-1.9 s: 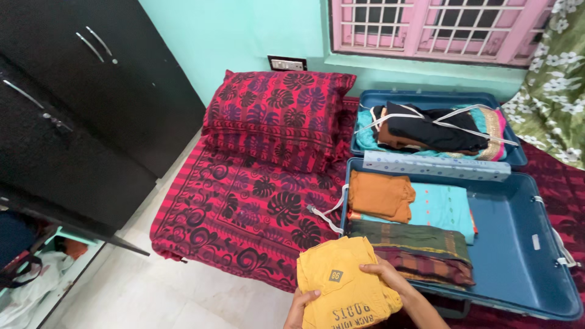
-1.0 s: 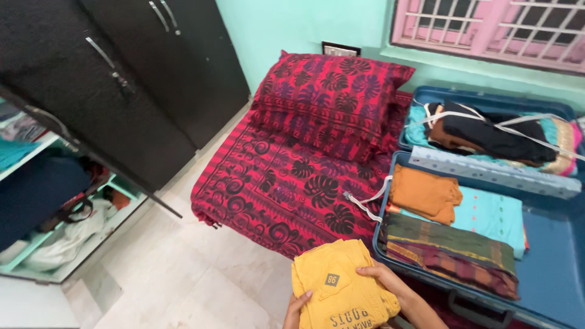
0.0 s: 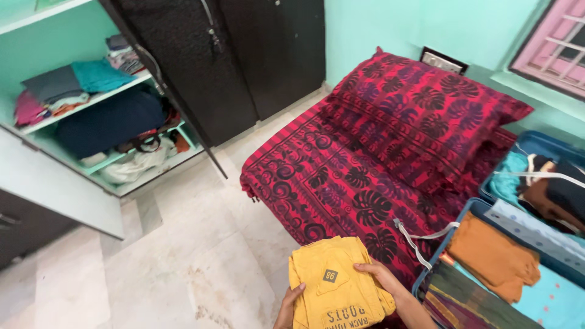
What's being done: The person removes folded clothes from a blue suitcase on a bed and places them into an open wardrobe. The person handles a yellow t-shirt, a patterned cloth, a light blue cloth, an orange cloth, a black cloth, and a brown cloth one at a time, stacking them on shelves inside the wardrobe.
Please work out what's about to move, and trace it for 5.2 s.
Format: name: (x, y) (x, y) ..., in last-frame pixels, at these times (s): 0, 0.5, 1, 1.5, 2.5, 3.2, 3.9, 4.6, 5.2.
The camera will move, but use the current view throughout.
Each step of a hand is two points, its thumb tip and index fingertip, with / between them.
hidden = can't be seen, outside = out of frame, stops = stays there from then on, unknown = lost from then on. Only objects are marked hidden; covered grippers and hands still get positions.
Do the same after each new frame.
folded yellow t-shirt: (338, 284) (329, 283) (298, 279) (245, 263) (197, 218) (179, 183) (159, 166) (122, 157) (105, 153)
left hand: (303, 285)/(311, 274) (304, 300)/(301, 287) (275, 296)/(276, 283) (221, 281)/(223, 272) (175, 232)/(180, 225) (158, 195)/(164, 194) (143, 181)/(150, 176) (108, 172)/(113, 166) (91, 170)/(99, 164)
right hand: (357, 266)/(348, 260) (342, 258)/(333, 253) (306, 255)/(299, 251) (251, 240)/(247, 235) (205, 200)/(204, 201) (184, 165)/(183, 168) (160, 147)/(162, 151) (122, 138)/(126, 142) (100, 132)/(107, 138)

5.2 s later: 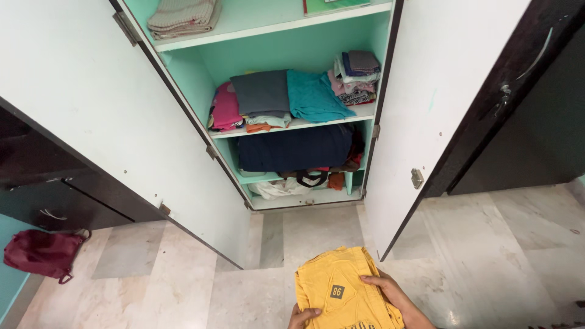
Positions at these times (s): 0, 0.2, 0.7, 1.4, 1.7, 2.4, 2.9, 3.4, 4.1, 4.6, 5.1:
folded yellow t-shirt: (346, 297) (341, 287) (317, 246) (311, 217) (309, 211) (285, 163) (274, 145) (280, 129) (287, 107) (284, 117) (284, 113)
left hand: (317, 310)/(321, 289) (311, 297)/(316, 277) (285, 245)/(290, 230) (281, 208)/(285, 197) (279, 200)/(284, 194) (247, 138)/(252, 141) (236, 116)/(240, 115) (243, 99)/(246, 97) (257, 77)/(248, 65) (271, 83)/(270, 81) (272, 84)/(270, 78)
right hand: (362, 277)/(355, 271) (355, 264)/(350, 259) (324, 212)/(324, 212) (314, 174)/(313, 180) (311, 167)/(309, 173) (283, 115)/(284, 116) (271, 99)/(275, 97) (277, 85)/(284, 83) (290, 77)/(298, 66) (275, 88)/(278, 82) (275, 93)/(281, 86)

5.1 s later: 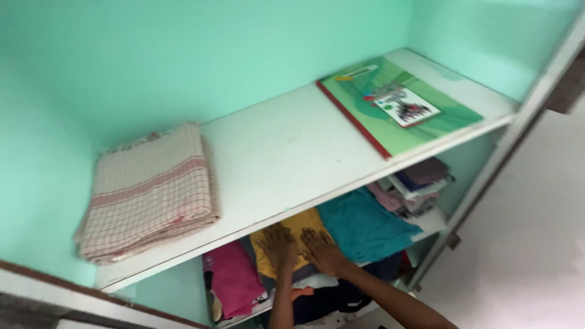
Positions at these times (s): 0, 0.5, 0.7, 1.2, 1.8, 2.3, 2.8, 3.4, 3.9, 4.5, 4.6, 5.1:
folded yellow t-shirt: (291, 240) (291, 226) (291, 226) (291, 226) hidden hidden hidden hidden hidden hidden hidden hidden
left hand: (288, 234)/(277, 223) (308, 240)/(284, 225) (346, 253)/(316, 234) outside/(442, 292) outside outside outside outside outside outside outside unknown
right hand: (305, 255)/(304, 236) (357, 282)/(348, 275) (407, 296)/(393, 290) outside outside outside unknown

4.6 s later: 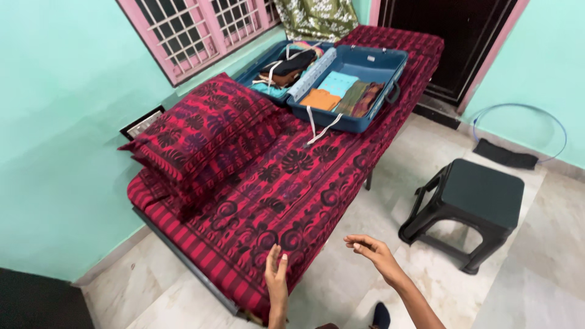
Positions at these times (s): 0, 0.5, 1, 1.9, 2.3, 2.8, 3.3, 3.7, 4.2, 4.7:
left hand: (283, 257)/(275, 245) (333, 220)/(331, 212) (354, 207)/(352, 203) (342, 138)/(342, 137) (344, 135)/(343, 135) (347, 127)/(346, 128) (367, 88)/(367, 91) (368, 86)/(367, 88) (354, 88)/(352, 92) (340, 88)/(338, 91)
right hand: (356, 245)/(348, 239) (404, 213)/(393, 209) (422, 200)/(412, 197) (401, 122)/(393, 122) (400, 119)/(392, 120) (398, 105)/(391, 107) (417, 78)/(409, 79) (418, 65)/(410, 67) (399, 61)/(392, 65) (381, 53)/(374, 57)

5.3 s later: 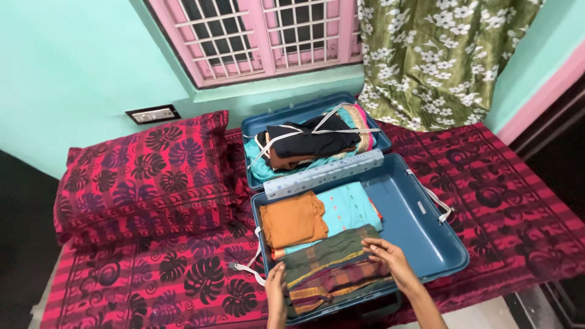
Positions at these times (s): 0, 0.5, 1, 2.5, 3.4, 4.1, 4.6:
folded green and maroon patterned cloth: (331, 270) (331, 270) (331, 270) (344, 267) (334, 250) (313, 232) (266, 230)
left hand: (279, 266)/(283, 260) (297, 254)/(292, 252) (291, 257)/(281, 261) (317, 263)/(312, 271) (293, 255)/(296, 253) (261, 249)/(265, 250) (199, 275)/(203, 271)
right hand: (374, 246)/(366, 240) (382, 239)/(373, 237) (377, 230)/(370, 232) (368, 237)/(367, 247) (371, 220)/(363, 227) (353, 188)/(347, 193) (302, 172)/(298, 180)

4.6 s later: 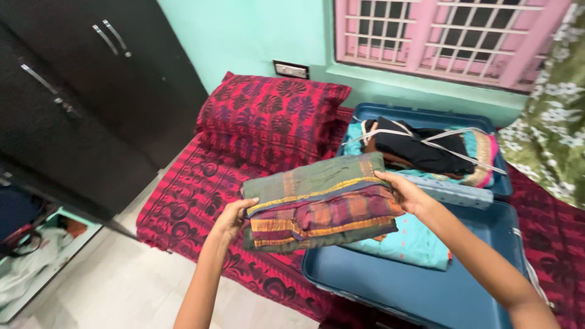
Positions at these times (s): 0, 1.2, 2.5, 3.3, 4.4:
folded green and maroon patterned cloth: (319, 204) (180, 224) (46, 256) (14, 239) outside
left hand: (253, 202)/(256, 202) (117, 252)/(122, 251) outside outside outside
right hand: (378, 173)/(370, 177) (222, 176)/(224, 178) (82, 190)/(87, 188) (47, 178)/(51, 178) outside

